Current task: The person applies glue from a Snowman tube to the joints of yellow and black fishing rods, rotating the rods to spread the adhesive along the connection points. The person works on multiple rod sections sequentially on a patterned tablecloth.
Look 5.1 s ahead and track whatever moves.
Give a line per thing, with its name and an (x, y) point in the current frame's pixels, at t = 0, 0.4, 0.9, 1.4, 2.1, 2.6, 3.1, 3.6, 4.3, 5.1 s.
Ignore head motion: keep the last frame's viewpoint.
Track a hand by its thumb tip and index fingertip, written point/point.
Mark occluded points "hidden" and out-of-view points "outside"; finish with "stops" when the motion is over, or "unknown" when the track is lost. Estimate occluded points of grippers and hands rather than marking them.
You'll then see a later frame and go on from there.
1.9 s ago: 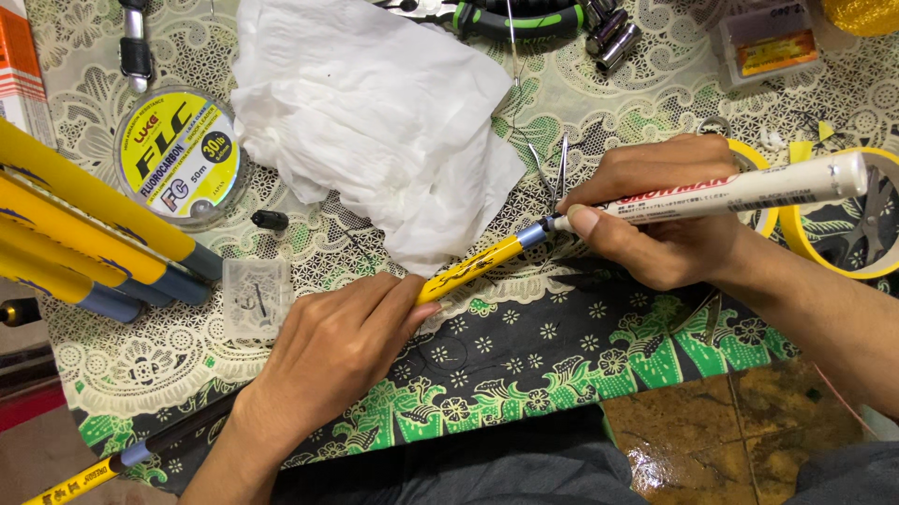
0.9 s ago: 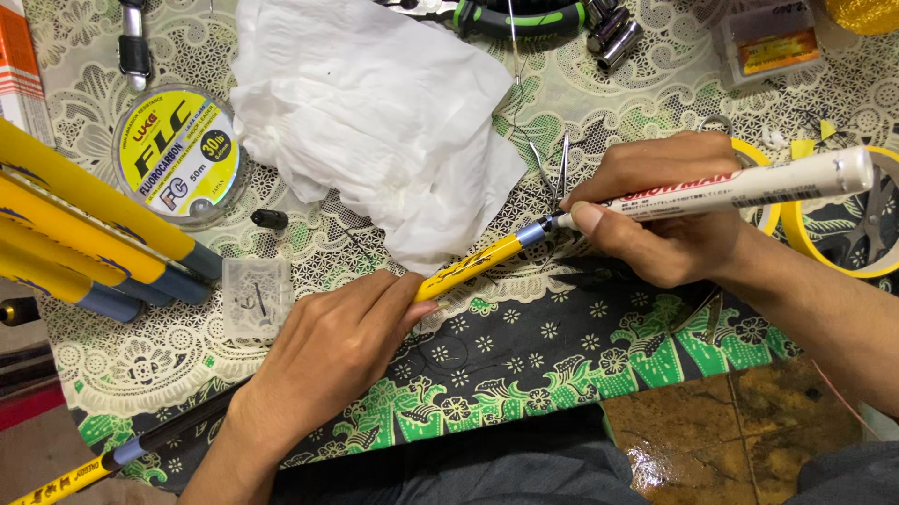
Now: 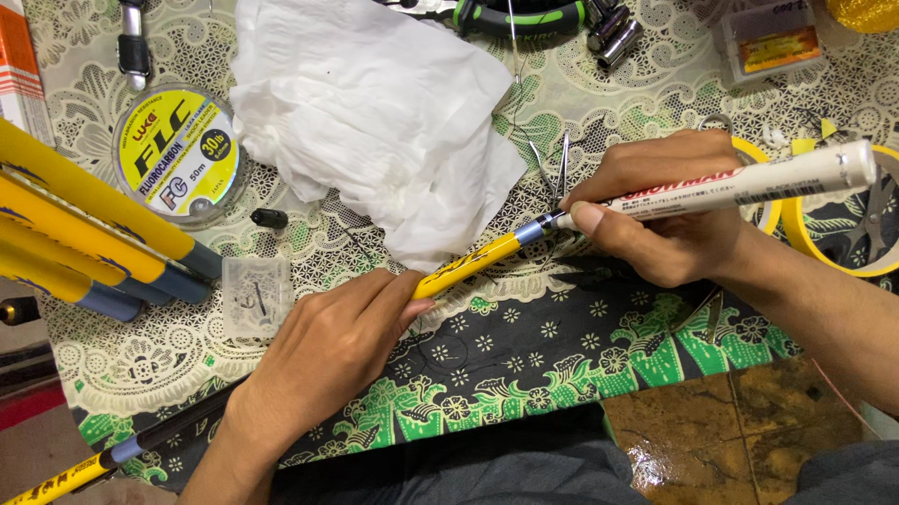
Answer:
white Snowman marker: (719, 191) (716, 195) (714, 194) (712, 194) (714, 194) (716, 193) (715, 197) (711, 200) (711, 194) (722, 171)
left hand: (427, 311)/(402, 307) (431, 312)/(408, 301) (425, 313)/(417, 282) (426, 316)/(418, 284) (424, 316)/(419, 282) (423, 317)/(418, 284) (423, 318)/(419, 287) (423, 318)/(419, 291) (424, 317)/(419, 291) (421, 318)/(411, 288)

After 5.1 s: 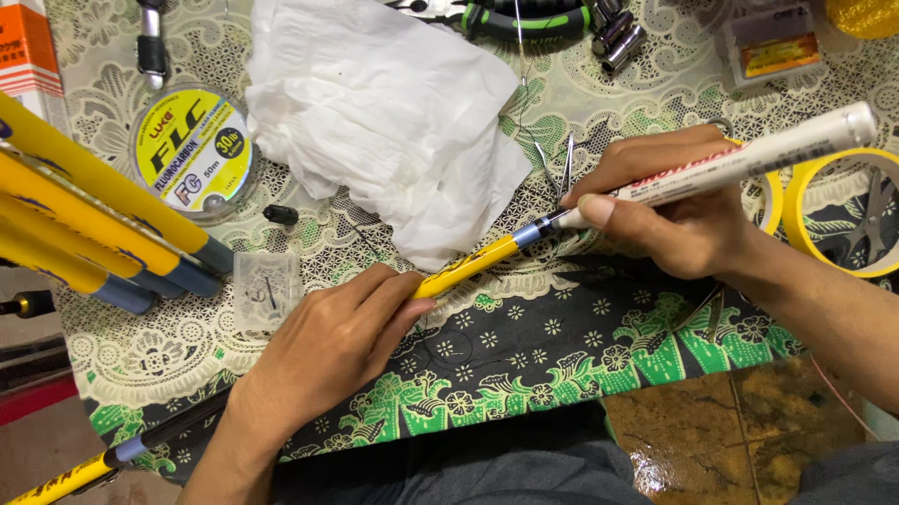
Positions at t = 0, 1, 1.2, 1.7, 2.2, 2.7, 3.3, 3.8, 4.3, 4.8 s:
yellow and black fishing rod: (447, 278) (388, 356) (392, 373) (436, 377) (437, 414) (435, 414) (438, 401) (428, 406) (421, 407) (420, 399)
white Snowman marker: (722, 170) (771, 237) (753, 286) (781, 280) (719, 365) (680, 372) (668, 361) (701, 362) (714, 349) (735, 329)
left hand: (427, 312)/(418, 283) (369, 395)/(366, 348) (369, 415)/(370, 364) (416, 441)/(399, 408) (422, 461)/(414, 415) (416, 457)/(415, 406) (421, 451)/(422, 393) (410, 450)/(412, 399) (403, 447)/(409, 389) (402, 438)/(405, 384)
right hand: (584, 201)/(571, 207) (675, 189)/(692, 167) (674, 276)/(686, 236) (728, 261)/(718, 230) (647, 359)/(642, 327) (612, 364)/(618, 345) (617, 340)/(612, 333) (615, 364)/(634, 333) (644, 339)/(661, 326) (657, 318)/(672, 299)

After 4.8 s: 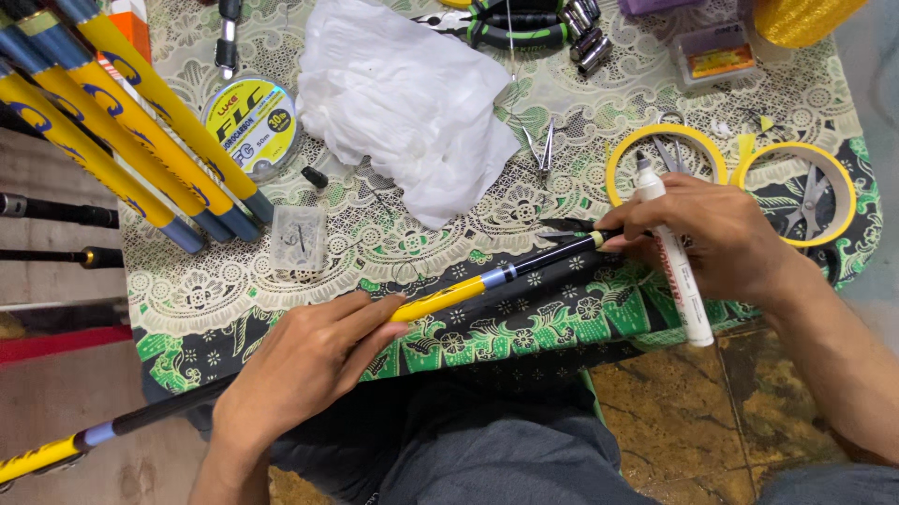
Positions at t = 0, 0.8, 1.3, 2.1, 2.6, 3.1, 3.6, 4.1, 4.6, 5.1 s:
yellow and black fishing rod: (419, 307) (433, 283) (442, 277) (410, 292) (412, 292) (409, 296) (405, 295) (403, 293) (367, 305) (409, 286)
white Snowman marker: (674, 255) (687, 241) (690, 238) (693, 239) (664, 255) (648, 260) (686, 251) (652, 260) (631, 243) (625, 238)
left hand: (402, 334)/(407, 297) (427, 301)/(418, 276) (431, 291)/(423, 269) (560, 275)/(534, 227) (567, 277)/(537, 235) (550, 267)/(553, 238) (552, 276)/(550, 238) (548, 274)/(543, 237) (513, 283)/(491, 227) (396, 303)/(384, 278)
right hand: (615, 254)/(624, 232) (630, 235)/(643, 217) (633, 232)/(637, 210) (640, 232)/(652, 214) (619, 240)/(619, 228) (604, 249)/(605, 238) (637, 240)/(639, 225) (599, 262)/(602, 232) (585, 252)/(589, 229) (577, 247)/(584, 225)

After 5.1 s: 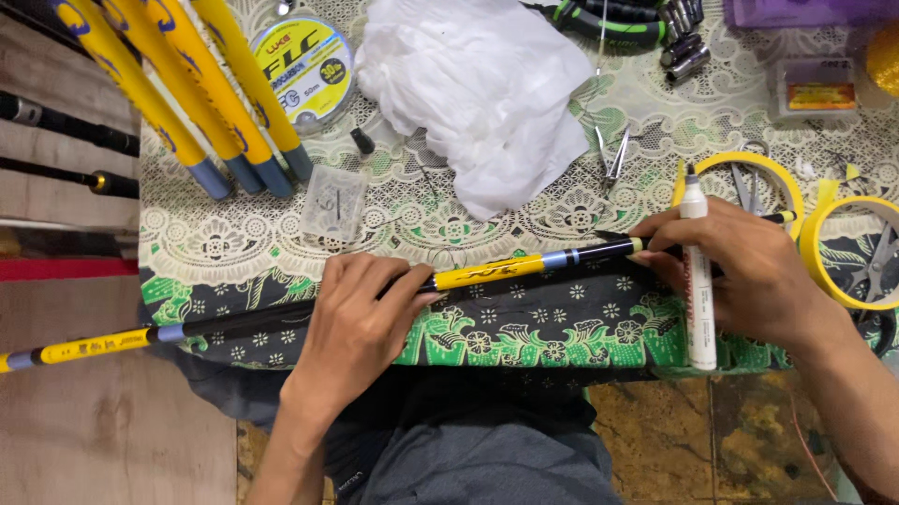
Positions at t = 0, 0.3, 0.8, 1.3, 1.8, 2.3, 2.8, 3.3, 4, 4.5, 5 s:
yellow and black fishing rod: (452, 279) (452, 279) (479, 270) (458, 266) (441, 268) (430, 266) (438, 263) (385, 269) (438, 253) (433, 249) (437, 245)
white Snowman marker: (698, 271) (715, 269) (756, 272) (724, 265) (689, 269) (668, 264) (657, 257) (667, 251) (682, 239) (709, 228) (853, 232)
left hand: (435, 294)/(428, 266) (437, 287)/(428, 273) (463, 280)/(448, 267) (440, 277)/(427, 263) (423, 279)/(419, 257) (413, 281)/(405, 255) (455, 289)/(435, 239) (526, 271)/(501, 215) (606, 252)/(588, 218) (597, 230)/(583, 215) (585, 219)/(593, 205)
right hand: (639, 269)/(654, 249) (653, 264)/(672, 244) (683, 263)/(714, 239) (659, 262)/(677, 228) (631, 264)/(651, 237) (614, 257)/(629, 233) (603, 249)/(614, 227) (610, 243)/(625, 215) (622, 233)/(641, 200) (637, 218)/(663, 180) (772, 178)/(724, 159)

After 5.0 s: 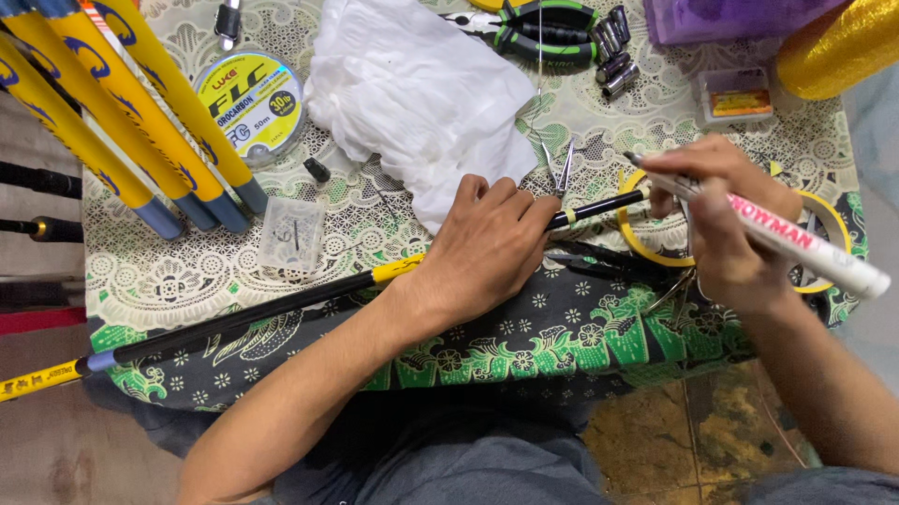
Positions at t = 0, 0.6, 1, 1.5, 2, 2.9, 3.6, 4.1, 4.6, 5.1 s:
white Snowman marker: (766, 229) (782, 151) (865, 243) (812, 304) (686, 279) (831, 346) (653, 131) (867, 143) (820, 164) (646, 311)
yellow tape roll: (808, 238) (808, 238) (808, 238) (816, 232) (682, 203) (763, 241) (648, 80) stops
yellow tape roll: (669, 216) (669, 216) (669, 216) (669, 216) (669, 216) (755, 252) (643, 92) (650, 94) stops
left hand: (537, 232)/(542, 218) (552, 241)/(543, 222) (555, 236)/(549, 214) (552, 226)/(554, 205) (554, 221)/(555, 197) (554, 217)/(555, 195) (553, 233)/(549, 216) (557, 236)/(551, 223) (557, 233)/(550, 216) (557, 231)/(550, 215)
right hand: (693, 184)/(652, 169) (662, 155)/(653, 139) (762, 218)/(779, 178) (764, 269)/(780, 258) (666, 257)/(664, 248) (772, 320)/(750, 295) (620, 129)/(644, 113) (849, 110)/(776, 52) (810, 134)/(696, 103) (594, 298)/(607, 272)

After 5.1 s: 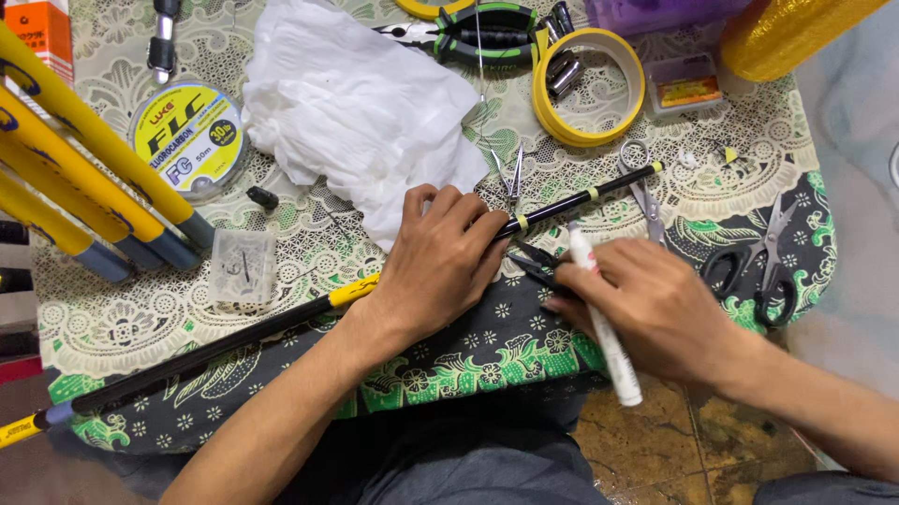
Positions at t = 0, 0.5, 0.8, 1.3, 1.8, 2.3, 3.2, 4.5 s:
white Snowman marker: (604, 316) (760, 226) (747, 225) (675, 178) (775, 201) (656, 201) (645, 285) (668, 154)
black thread snips: (541, 267) (715, 186) (692, 186) stops
right hand: (552, 306)/(563, 279) (701, 196)/(729, 179) (687, 199)/(677, 139) (573, 185)/(558, 180) (747, 160)/(654, 128) (596, 153)/(538, 159) (609, 264)/(627, 250) (569, 176)/(556, 167)

